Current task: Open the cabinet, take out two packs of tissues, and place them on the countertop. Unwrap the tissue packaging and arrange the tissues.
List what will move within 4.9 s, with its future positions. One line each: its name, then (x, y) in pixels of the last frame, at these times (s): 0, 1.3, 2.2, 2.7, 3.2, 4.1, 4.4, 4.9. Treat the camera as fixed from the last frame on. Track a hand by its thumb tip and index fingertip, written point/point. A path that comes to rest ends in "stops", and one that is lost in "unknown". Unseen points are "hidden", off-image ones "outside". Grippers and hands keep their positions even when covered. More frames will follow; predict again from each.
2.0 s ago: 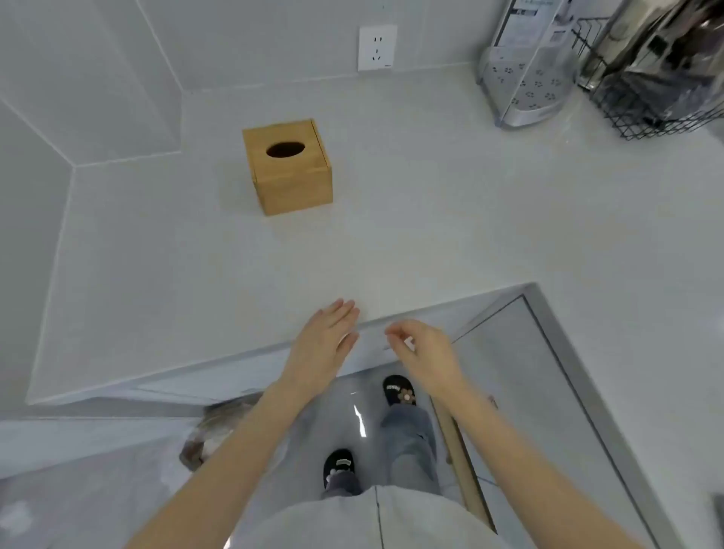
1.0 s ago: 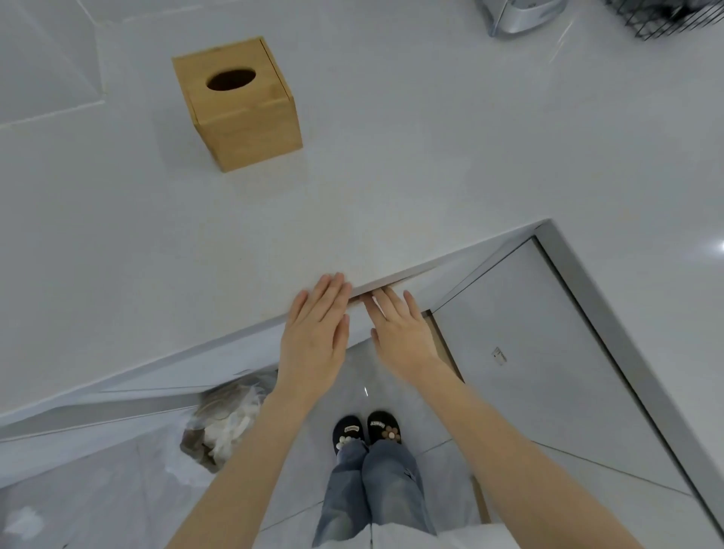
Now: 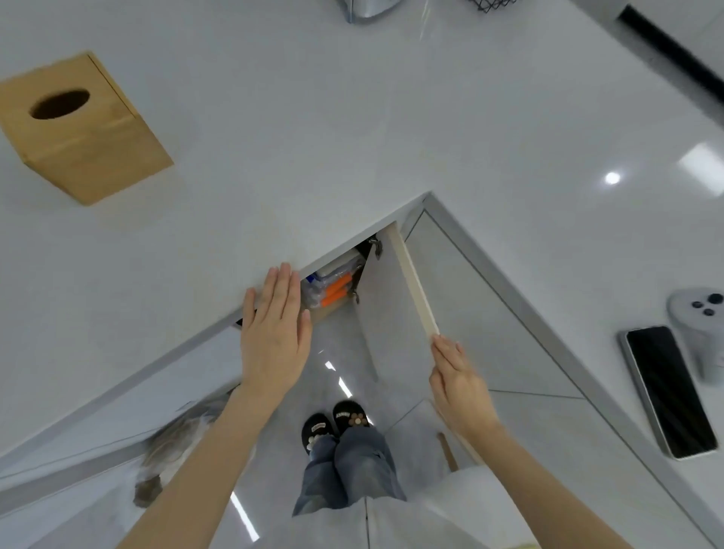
white cabinet door: (398, 317) (423, 295) (423, 295) (423, 295) (423, 295) (423, 295) hidden hidden
clear plastic bag: hidden (335, 266) (328, 271) (339, 289) (363, 327) (281, 156) (277, 121) (259, 125)
white tissue stack: hidden hidden hidden (336, 266) (319, 319) (218, 180) (223, 142) (213, 141)
white tissue stack: hidden (335, 265) (329, 269) (339, 295) (391, 329) (335, 128) (322, 96) (294, 105)
left hand: (301, 308)/(286, 272) (298, 272)/(289, 248) (289, 268)/(295, 251) (296, 277)/(295, 252) (305, 283)/(302, 248) (226, 159)/(164, 121) (224, 108)/(207, 104) (213, 116)/(197, 112)
right hand: (438, 368)/(435, 350) (356, 263)/(353, 249) (333, 269)/(347, 259) (351, 296)/(358, 292) (411, 306)/(393, 303) (323, 97)/(326, 102) (311, 66)/(305, 73) (286, 72)/(285, 79)

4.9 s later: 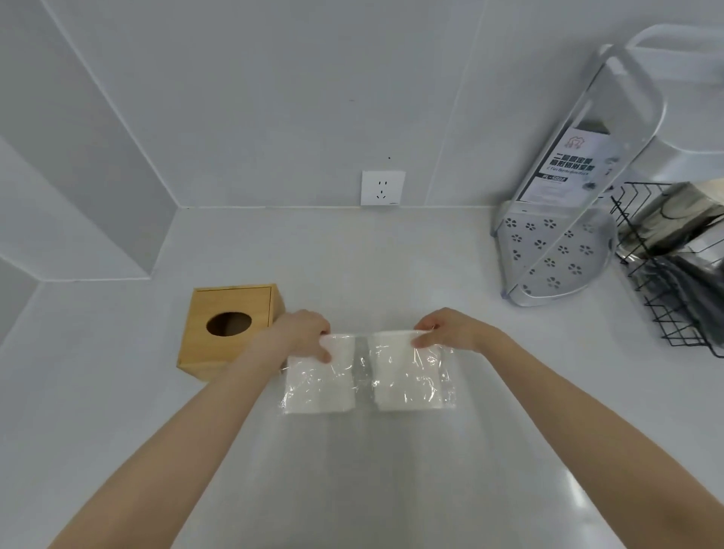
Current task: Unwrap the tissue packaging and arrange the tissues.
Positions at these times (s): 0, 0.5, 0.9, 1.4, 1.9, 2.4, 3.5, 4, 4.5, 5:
clear plastic bag: (366, 372) (365, 370) (365, 370) (369, 296) (364, 335) (362, 340) (363, 351) (364, 376) (365, 386) (366, 382)
white tissue stack: (320, 375) (321, 373) (320, 373) (333, 296) (326, 333) (327, 338) (325, 342) (323, 352) (324, 350) (327, 345)
white tissue stack: (406, 370) (405, 368) (406, 368) (405, 297) (400, 334) (399, 337) (400, 340) (403, 350) stops
left hand: (331, 357)/(324, 340) (327, 344)/(325, 315) (324, 345)/(328, 330) (325, 284)/(325, 275) (301, 399)/(322, 373) (322, 348)/(322, 347) (318, 369)/(321, 372) (321, 443)/(308, 456) (325, 388)/(335, 368) (308, 408)/(316, 384)
right hand: (413, 344)/(412, 340) (404, 333)/(400, 310) (408, 345)/(401, 329) (418, 291)/(416, 280) (432, 373)/(414, 359) (421, 340)/(412, 331) (432, 366)/(424, 365) (430, 441)/(421, 433) (430, 410)/(421, 386) (429, 407)/(416, 376)

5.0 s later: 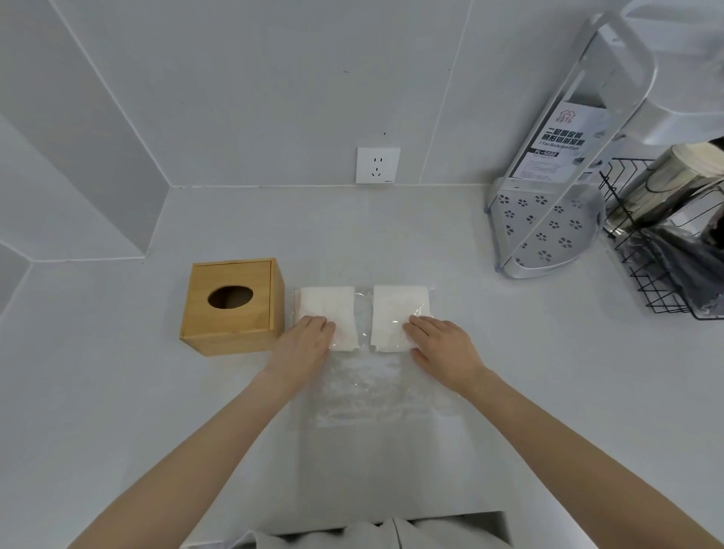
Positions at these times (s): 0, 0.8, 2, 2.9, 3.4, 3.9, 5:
clear plastic bag: (366, 353) (368, 333) (369, 334) (366, 327) (364, 323) (366, 328) (377, 350)
white tissue stack: (328, 317) (325, 251) (321, 243) (316, 265) (316, 265) (316, 265) (316, 285)
white tissue stack: (400, 317) (398, 250) (388, 243) (381, 270) stops
left hand: (311, 379)/(318, 355) (326, 230)/(325, 225) (345, 272)/(342, 249) (335, 399)/(339, 384) (334, 369)/(337, 377) (323, 380)/(323, 363) (309, 365)/(309, 358)
right hand: (428, 374)/(415, 346) (410, 229)/(409, 224) (384, 257)/(378, 243) (356, 388)/(350, 383) (340, 389)/(325, 380) (341, 373)/(340, 335) (338, 302)/(356, 300)

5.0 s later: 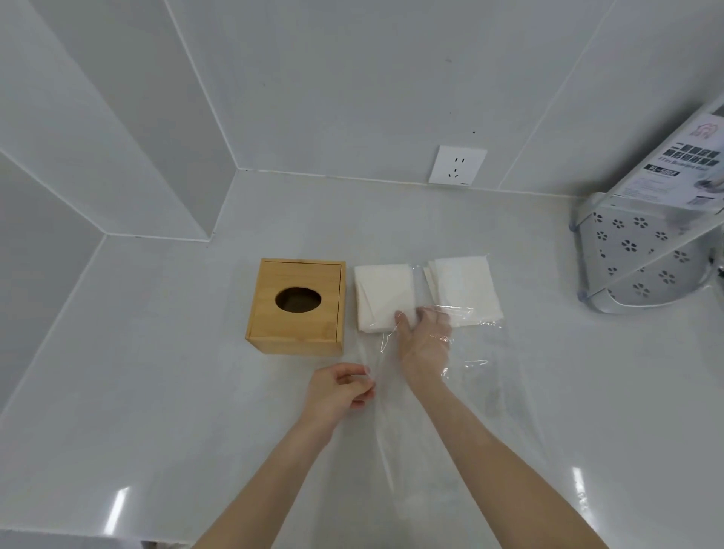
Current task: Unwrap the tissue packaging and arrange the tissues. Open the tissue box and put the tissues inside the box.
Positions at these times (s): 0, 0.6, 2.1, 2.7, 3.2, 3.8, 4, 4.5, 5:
white tissue stack: (386, 297) (409, 336) (405, 433) (381, 392) stops
wooden tissue box lid: (297, 300) (297, 300) (297, 300) (297, 300) (297, 300) (299, 299) (301, 299) (296, 261) (299, 242)
left hand: (371, 381)/(372, 374) (363, 378)/(363, 372) (374, 359)/(393, 374) (354, 375)/(356, 371) (350, 382)/(343, 376) (295, 338)/(280, 280) (290, 335)/(284, 281) (285, 258)/(275, 265) (294, 200)/(277, 236)
right hand: (402, 314)/(418, 311) (422, 349)/(433, 340) (439, 392)/(405, 374) (404, 374)/(407, 363) (404, 373)/(411, 356) (304, 343)/(325, 281) (316, 342)/(345, 315) (308, 256)/(333, 278) (319, 202)/(334, 257)

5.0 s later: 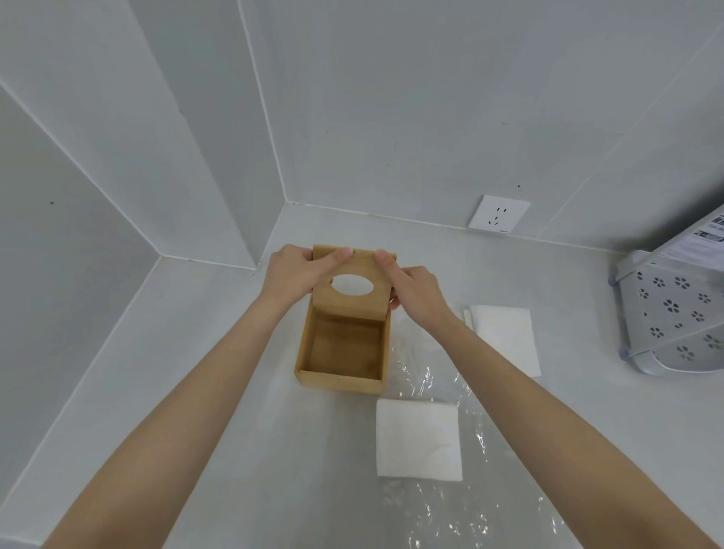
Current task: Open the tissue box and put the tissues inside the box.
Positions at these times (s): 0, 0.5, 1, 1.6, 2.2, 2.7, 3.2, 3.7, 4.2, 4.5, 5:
white tissue stack: (419, 439) (419, 439) (423, 443) (414, 413) (346, 335) (345, 343) (348, 345) (348, 341) stops
left hand: (356, 246)/(332, 275) (420, 396)/(422, 378) (397, 415)/(403, 394) (406, 403)/(396, 385) (319, 324)/(310, 316) (323, 325)/(322, 316) (320, 341)/(328, 332) (337, 348)/(343, 341) (341, 354)/(335, 358) (335, 351)/(335, 344) (354, 359)/(346, 355)
right hand: (378, 248)/(383, 299) (442, 398)/(438, 383) (438, 430)/(434, 401) (437, 396)/(439, 384) (385, 324)/(385, 319) (378, 346)/(378, 337) (376, 350)/(367, 338) (362, 377)/(365, 353) (360, 363)/(365, 354) (371, 370)/(368, 363) (366, 363)/(370, 368)

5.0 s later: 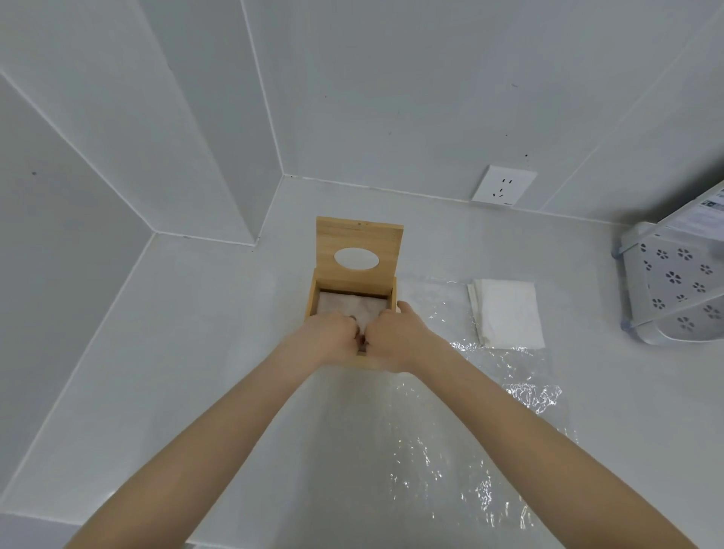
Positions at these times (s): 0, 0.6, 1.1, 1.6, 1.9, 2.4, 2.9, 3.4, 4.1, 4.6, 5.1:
clear plastic bag: (477, 392) (477, 392) (469, 396) (473, 391) (476, 406) (483, 414) (468, 404) (471, 403) (468, 404) (470, 403) (468, 360)
white tissue stack: (507, 314) (507, 314) (507, 314) (507, 314) (507, 314) (507, 314) (507, 314) (495, 320) (489, 373) (485, 402) (482, 363)
left hand: (359, 334)/(351, 330) (448, 382)/(449, 375) (479, 500)/(472, 456) (484, 441)/(490, 438) (502, 447)/(511, 440) (552, 488)/(534, 442) (452, 362)/(437, 336) (449, 355)/(440, 333) (448, 351)/(441, 333) (464, 363)/(449, 336) (448, 409)/(437, 375)
right hand: (372, 338)/(376, 343) (457, 372)/(439, 361) (488, 479)/(484, 442) (525, 469)/(515, 460) (499, 470)/(481, 439) (490, 407)/(489, 389) (508, 352)/(537, 337) (507, 332)/(519, 343) (495, 391)/(493, 389) (496, 416)/(497, 410) (494, 380)/(498, 369)

